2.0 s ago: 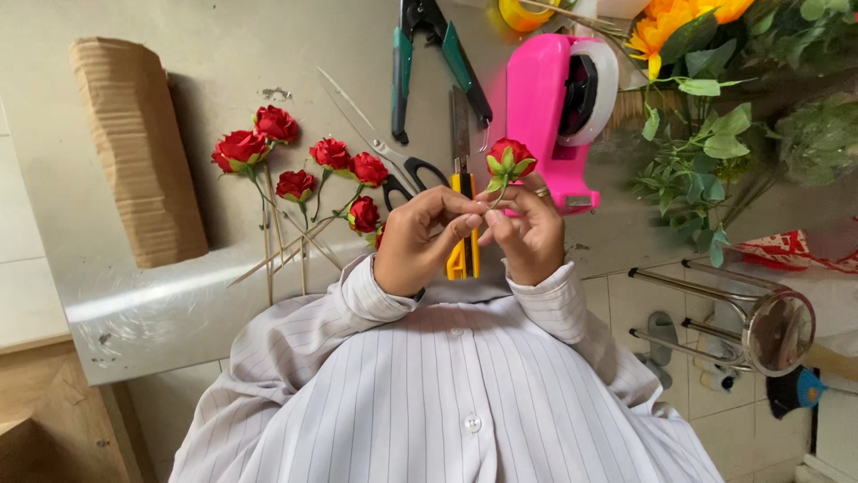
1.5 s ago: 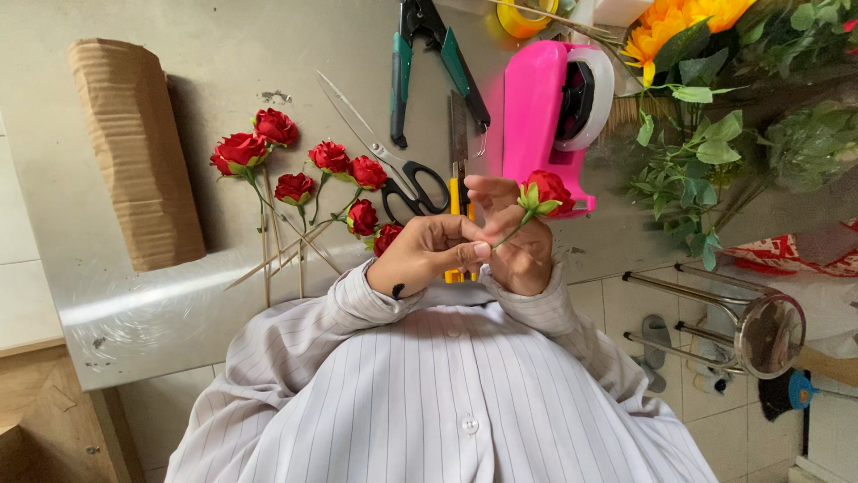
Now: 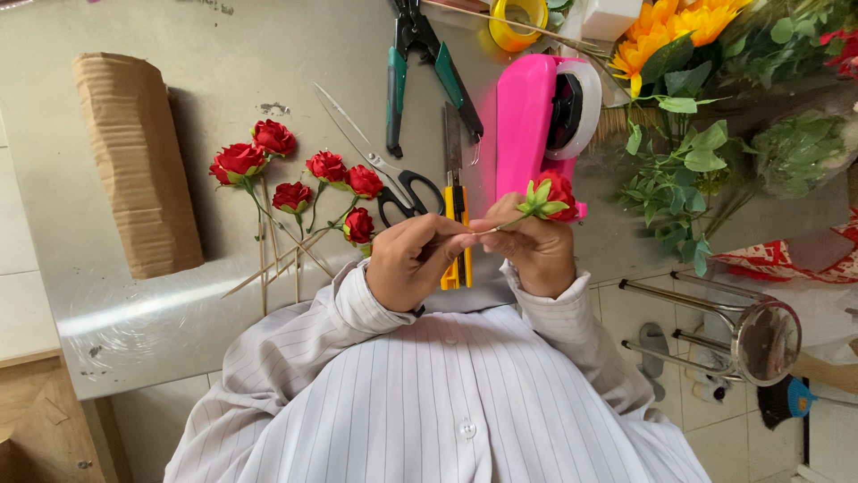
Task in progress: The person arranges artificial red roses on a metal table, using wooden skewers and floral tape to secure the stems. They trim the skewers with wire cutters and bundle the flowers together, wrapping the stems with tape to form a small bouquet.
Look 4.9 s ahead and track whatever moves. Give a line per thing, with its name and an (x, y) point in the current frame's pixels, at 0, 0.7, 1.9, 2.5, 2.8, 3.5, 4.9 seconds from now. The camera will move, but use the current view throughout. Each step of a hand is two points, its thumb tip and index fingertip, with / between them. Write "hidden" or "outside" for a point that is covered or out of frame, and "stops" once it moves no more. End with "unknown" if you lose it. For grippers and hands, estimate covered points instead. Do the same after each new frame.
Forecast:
red rose on a skewer: (526, 212) (516, 189) (494, 178) (492, 181) (498, 177) (502, 178) (510, 191)
left hand: (469, 234)/(470, 231) (461, 233)/(475, 250) (472, 236)/(474, 230) (477, 235)/(476, 234) (482, 237)/(480, 235) (481, 239)/(479, 236) (484, 250)/(488, 246)
right hand: (479, 235)/(476, 222) (487, 229)/(482, 216) (578, 190)/(589, 196) (568, 234)/(553, 240) (545, 242)/(529, 250) (571, 239)/(561, 256) (525, 264)/(517, 202)

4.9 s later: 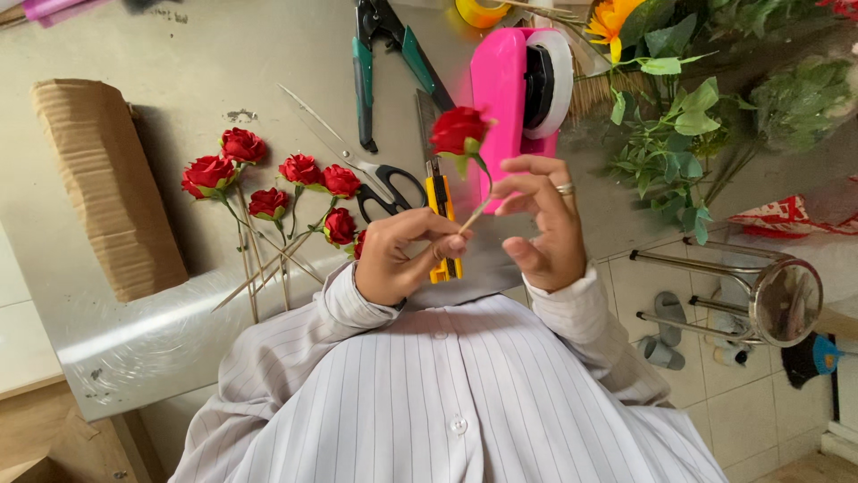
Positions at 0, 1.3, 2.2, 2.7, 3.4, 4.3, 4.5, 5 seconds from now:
red rose on a skewer: (485, 174) (536, 198) (513, 209) (458, 211) (361, 231) (397, 189) (420, 168) (379, 180)
large red rose on a taped skewer: (231, 208) (231, 208) (231, 208) (231, 208) (231, 208) (231, 208) (231, 208) (266, 142)
bunch of red roses on skewers: (280, 219) (280, 219) (280, 219) (280, 219) (280, 219) (280, 219) (277, 219) (300, 163)
left hand: (464, 238)/(467, 234) (470, 247)/(489, 256) (490, 272)/(492, 259) (408, 259)/(414, 242) (383, 227)/(383, 235) (331, 218)/(303, 194) (298, 246)/(221, 244) (316, 215)/(308, 215)
right hand: (505, 249)/(496, 184) (516, 214)/(492, 206) (478, 232)/(492, 229) (414, 241)/(413, 229) (396, 241)/(401, 244) (406, 211)/(410, 226) (432, 195)/(427, 201) (388, 214)/(388, 218)

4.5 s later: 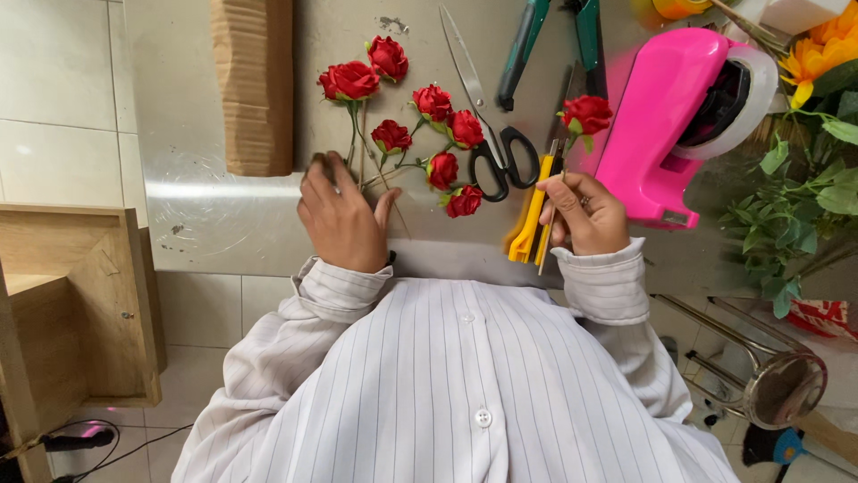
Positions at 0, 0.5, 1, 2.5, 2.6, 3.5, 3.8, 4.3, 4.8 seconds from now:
red rose on a skewer: (566, 154) (524, 158) (459, 34) stops
large red rose on a taped skewer: (354, 123) (403, 67) (407, 48) (274, 77) (285, 74) (203, 103) (231, 117) (257, 121) (260, 120)
bunch of red roses on skewers: (391, 150) (424, 100) (441, 96) stops
green-handled wire cutters: (559, 17) (559, 17) (559, 17) outside (605, 3) (524, 240) (533, 237) (527, 227) (523, 228)
left hand: (401, 183)/(332, 156) (420, 157)/(412, 154) (408, 113)/(416, 106) (358, 130)/(355, 103) (353, 128)/(348, 104) (297, 138)/(277, 109) (323, 162)/(316, 140) (343, 159)/(336, 142) (351, 159)/(338, 141)
right hand: (555, 182)/(544, 185) (509, 186)/(503, 189) (517, 143)/(521, 121) outside (596, 24)/outside (535, 303)/(530, 205) (550, 285)/(589, 205) (545, 278)/(591, 195) (543, 289)/(570, 202)

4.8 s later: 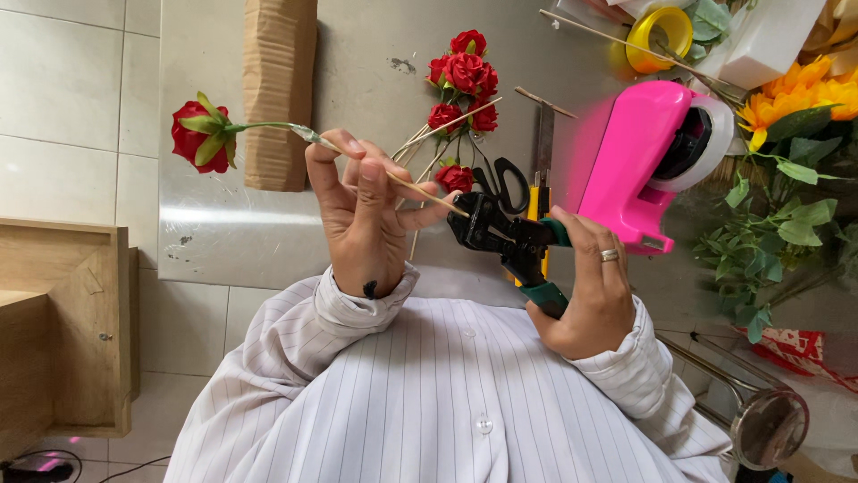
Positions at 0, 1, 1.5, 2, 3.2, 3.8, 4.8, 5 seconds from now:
large red rose on a taped skewer: (295, 129) (302, 126) (323, 109) (441, 119) (529, 189) (539, 193) (438, 194) (438, 166)
green-handled wire cutters: (517, 241) (511, 253) (507, 226) (521, 132) stops
left hand: (370, 167)/(359, 151) (383, 161)/(365, 158) (384, 139)/(374, 129) (449, 195)/(452, 181) (475, 229)/(491, 228) (489, 238)/(502, 233) (456, 205)/(469, 197) (416, 185)/(407, 156)
right hand: (535, 299)/(560, 217) (532, 298)/(536, 240) (511, 282)/(520, 233) (502, 185)/(554, 122) (508, 206)/(520, 232) (516, 213)/(501, 201) (469, 224)/(461, 224) (481, 216)/(480, 216)

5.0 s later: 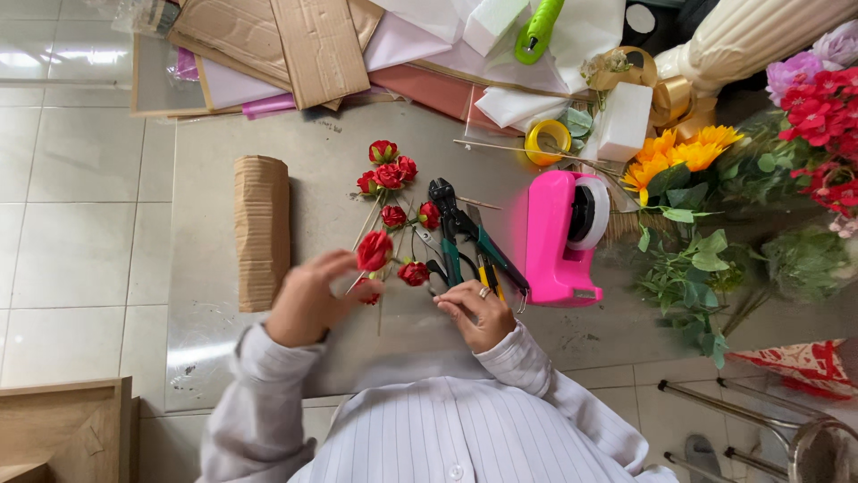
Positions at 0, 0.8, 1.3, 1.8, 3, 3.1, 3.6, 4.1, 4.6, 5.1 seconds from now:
large red rose on a taped skewer: (395, 266) (494, 221) (443, 263) (506, 225) (469, 170) (466, 171) (466, 180) (474, 191) (437, 232) (489, 163)
cardboard-wrapped foam cylinder: (261, 233) (340, 212) (408, 289) (422, 296) (428, 257) (428, 257) (427, 253) (423, 245) (414, 219) (421, 234)
left hand: (379, 284)/(368, 263) (387, 227)/(298, 172) (452, 289)/(393, 256) (465, 319)/(414, 241) (475, 260)/(410, 216) (476, 263)/(411, 217) (475, 257)/(410, 214) (475, 249)/(409, 205) (469, 249)/(405, 200) (468, 245)/(399, 202)
right hand: (438, 299)/(438, 299) (482, 270)/(483, 258) (462, 283)/(456, 283) (483, 272)/(489, 265) (434, 230)/(449, 219) (434, 230)/(449, 219) (430, 227)/(447, 219) (431, 224)/(443, 215) (430, 223)/(448, 223) (436, 202)/(454, 200)

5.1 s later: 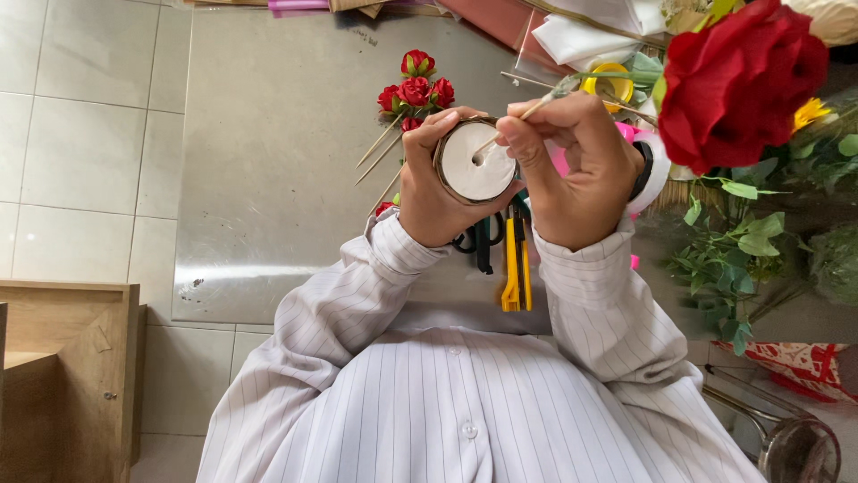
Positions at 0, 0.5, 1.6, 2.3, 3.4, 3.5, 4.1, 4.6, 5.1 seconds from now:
large red rose on a taped skewer: (583, 81) (579, 93) (525, 108) (528, 156) (208, 74) (195, 89) (258, 112) (254, 113) (259, 118)
small red rose on a skewer: (454, 135) (454, 135) (454, 135) (454, 135) (454, 135) (454, 135) (454, 135) (450, 134) (473, 200)
cardboard-wrapped foam cylinder: (476, 164) (476, 161) (469, 168) (471, 173) (286, 151) (279, 164) (309, 221) (310, 217) (323, 196)
left hand: (521, 186)/(454, 123) (520, 178)/(455, 121) (520, 184)/(455, 123) (517, 195)/(457, 129) (327, 130)/(223, 98) (314, 143)/(215, 120) (353, 200)/(282, 168) (349, 194)/(280, 163) (375, 180)/(290, 155)
right hand: (508, 123)/(527, 125) (506, 120)/(520, 125) (471, 130)/(483, 125) (481, 152)/(517, 116) (460, 190)/(465, 191) (429, 211)/(433, 207) (419, 161)/(426, 169) (396, 153)/(410, 162) (470, 157)/(457, 147)

